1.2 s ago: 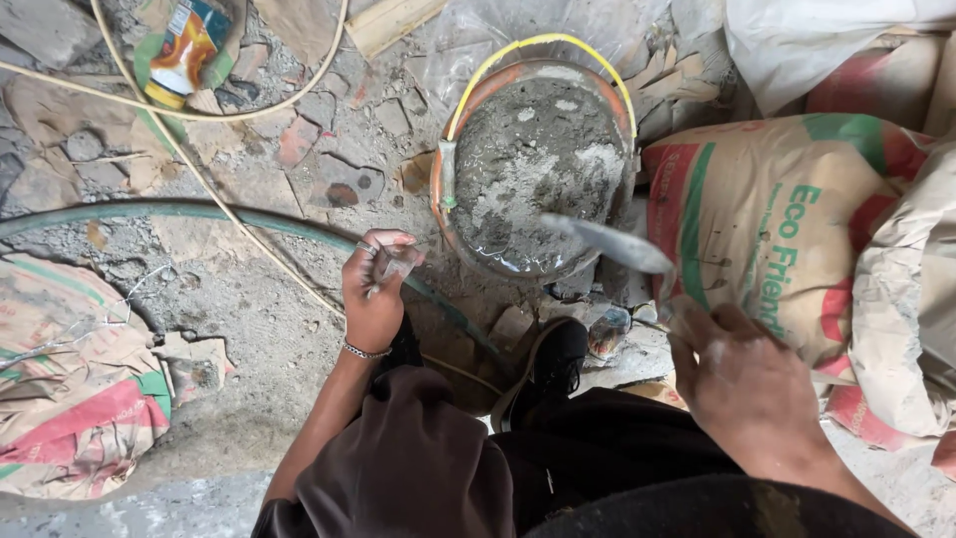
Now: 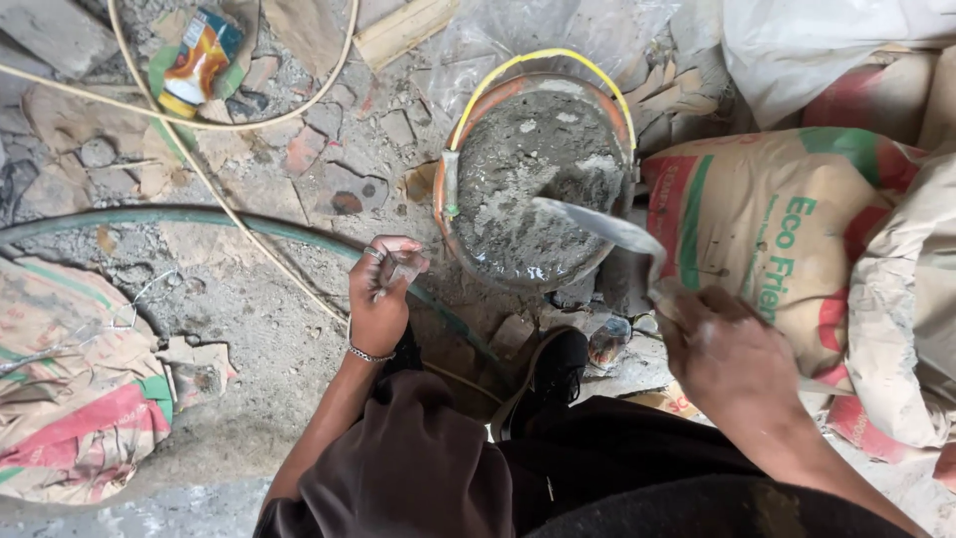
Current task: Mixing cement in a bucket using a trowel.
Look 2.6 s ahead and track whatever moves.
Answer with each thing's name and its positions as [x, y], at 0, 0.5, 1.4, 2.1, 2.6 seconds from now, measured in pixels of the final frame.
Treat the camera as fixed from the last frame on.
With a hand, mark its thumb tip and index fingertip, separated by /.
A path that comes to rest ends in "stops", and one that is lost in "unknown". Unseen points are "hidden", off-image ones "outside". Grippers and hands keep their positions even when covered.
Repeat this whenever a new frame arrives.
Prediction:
metal trowel with wooden handle: [630, 239] [602, 228] [610, 236] [628, 264] [692, 244]
left hand: [415, 266]/[415, 250] [414, 262]/[412, 248] [405, 262]/[402, 246] [412, 265]/[410, 248] [410, 254]/[412, 226]
right hand: [665, 323]/[672, 297] [645, 308]/[649, 274] [651, 315]/[649, 276] [676, 337]/[677, 301] [712, 334]/[717, 322]

